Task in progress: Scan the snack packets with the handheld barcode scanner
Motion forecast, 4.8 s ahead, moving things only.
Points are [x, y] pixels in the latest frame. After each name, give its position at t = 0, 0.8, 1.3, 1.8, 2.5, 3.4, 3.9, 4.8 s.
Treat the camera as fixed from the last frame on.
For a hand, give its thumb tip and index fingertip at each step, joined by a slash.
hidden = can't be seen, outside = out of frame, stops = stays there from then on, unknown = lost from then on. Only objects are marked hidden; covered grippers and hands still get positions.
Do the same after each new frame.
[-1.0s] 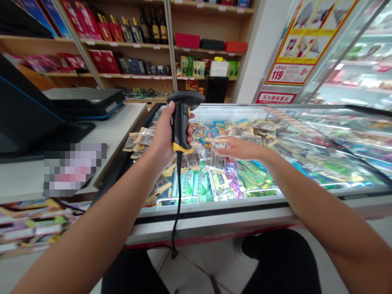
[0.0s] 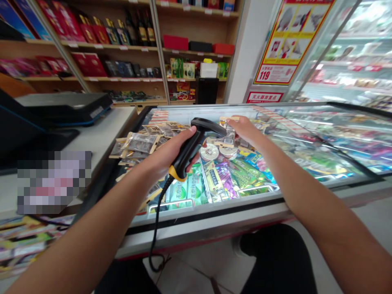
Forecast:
black and yellow barcode scanner: [192, 146] [177, 131] [187, 143] [186, 138] [179, 132] [186, 143] [185, 141] [155, 121]
clear snack packet with tan edges: hidden [190, 152] [225, 130] [225, 132] [226, 136] hidden hidden hidden
clear snack packet with tan edges: hidden hidden [177, 180] [177, 180] [177, 180] [225, 133] [228, 131] hidden
left hand: [198, 126]/[207, 146] [177, 105]/[193, 128] [194, 124]/[200, 145] [190, 118]/[199, 138] [178, 110]/[191, 126] [190, 124]/[198, 142] [189, 121]/[199, 139] [146, 99]/[168, 115]
right hand: [225, 121]/[228, 126] [186, 156]/[190, 149] [222, 123]/[229, 121] unknown

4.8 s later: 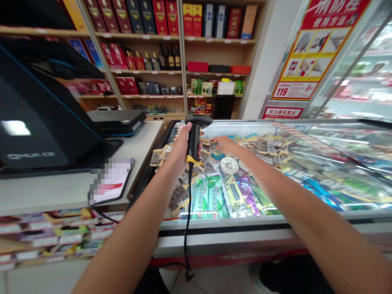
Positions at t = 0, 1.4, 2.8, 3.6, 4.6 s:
black and yellow barcode scanner: [194, 137] [218, 154] [204, 145] [197, 143] [214, 149]
clear snack packet with tan edges: [209, 146] [223, 134] [251, 152] hidden hidden
left hand: [190, 121]/[205, 133] [209, 144]/[224, 153] [195, 131]/[213, 140] [188, 130]/[204, 136] [219, 136]/[221, 148]
right hand: [216, 148]/[211, 142] [228, 143]/[228, 141] [252, 136]/[251, 134] [230, 144]/[225, 143] [238, 136]/[235, 137]

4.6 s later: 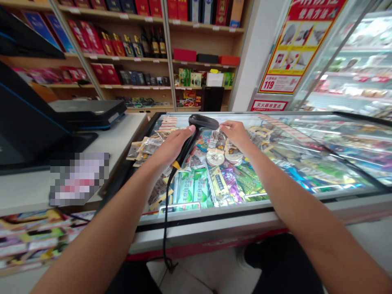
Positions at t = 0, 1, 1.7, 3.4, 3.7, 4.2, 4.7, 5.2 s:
black and yellow barcode scanner: [192, 139] [181, 134] [181, 133] [185, 137] [184, 142] [188, 148] [168, 129] [169, 129]
clear snack packet with tan edges: [215, 139] [252, 140] [248, 143] hidden hidden hidden hidden hidden
clear snack packet with tan edges: hidden hidden hidden hidden [202, 144] [208, 144] [231, 162] [231, 162]
left hand: [196, 124]/[199, 139] [178, 116]/[192, 129] [177, 115]/[192, 129] [186, 119]/[196, 134] [185, 126]/[195, 139] [195, 134]/[193, 151] [165, 112]/[179, 125] [165, 111]/[178, 125]
right hand: [221, 126]/[218, 128] [253, 124]/[257, 122] [189, 156]/[195, 145] unknown

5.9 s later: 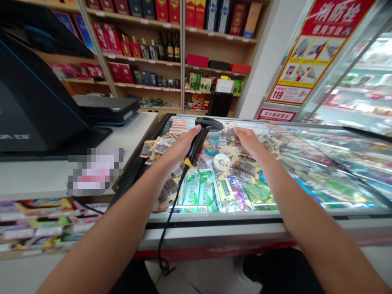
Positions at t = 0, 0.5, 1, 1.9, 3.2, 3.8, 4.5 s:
black and yellow barcode scanner: [199, 140] [197, 138] [182, 127] [183, 128] [200, 143] [186, 128] [191, 134]
clear snack packet with tan edges: [230, 137] [226, 137] [244, 153] hidden hidden hidden hidden
clear snack packet with tan edges: hidden hidden hidden [205, 149] [252, 148] [242, 155] hidden
clear snack packet with tan edges: hidden hidden hidden hidden hidden [195, 164] [219, 144]
left hand: [202, 123]/[207, 140] [197, 120]/[206, 139] [178, 106]/[191, 125] [180, 108]/[195, 124] [204, 122]/[213, 142] [183, 106]/[198, 126] [191, 111]/[205, 130]
right hand: [231, 129]/[228, 134] [227, 132]/[225, 137] [236, 139]/[239, 145] [212, 140]/[208, 139] [255, 129]/[253, 134] [190, 172]/[195, 166] [224, 137]/[228, 135]

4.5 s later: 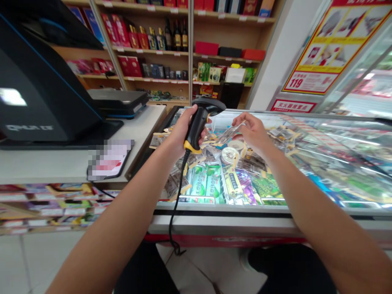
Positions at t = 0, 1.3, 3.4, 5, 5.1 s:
black and yellow barcode scanner: [198, 124] [204, 132] [207, 133] [200, 128] [206, 134]
clear snack packet with tan edges: [228, 135] [278, 134] hidden hidden hidden
clear snack packet with tan edges: hidden [203, 178] [304, 159] hidden hidden
clear snack packet with tan edges: hidden hidden [214, 154] [231, 131] [241, 129]
left hand: [199, 100]/[213, 119] [210, 110]/[223, 126] [215, 112]/[223, 133] [205, 103]/[215, 125] [212, 111]/[220, 131]
right hand: [233, 128]/[237, 126] [288, 114]/[286, 119] [296, 120]/[296, 124] [222, 135]/[223, 134] [237, 122]/[237, 121]

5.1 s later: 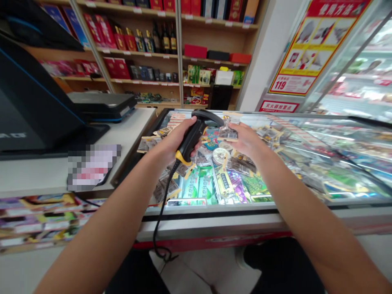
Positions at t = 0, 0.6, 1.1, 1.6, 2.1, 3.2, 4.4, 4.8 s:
black and yellow barcode scanner: [193, 136] [200, 139] [189, 130] [188, 129] [196, 139] [184, 126] [191, 133] [190, 135]
clear snack packet with tan edges: [228, 131] [238, 121] hidden hidden hidden hidden hidden hidden
clear snack packet with tan edges: hidden hidden hidden [195, 159] [230, 126] hidden hidden hidden
clear snack packet with tan edges: hidden hidden hidden hidden hidden [200, 140] [212, 134] [218, 133]
left hand: [198, 114]/[208, 133] [204, 119]/[213, 138] [191, 107]/[204, 125] [188, 109]/[202, 125] [203, 119]/[206, 141] [182, 104]/[196, 122] [189, 116]/[200, 131] [188, 119]/[201, 131]
right hand: [225, 124]/[224, 123] [236, 112]/[230, 118] [226, 137]/[229, 132] [187, 159]/[187, 156] [224, 125]/[229, 123] [205, 144]/[202, 134] [212, 132]/[216, 132] [216, 129]/[220, 129]

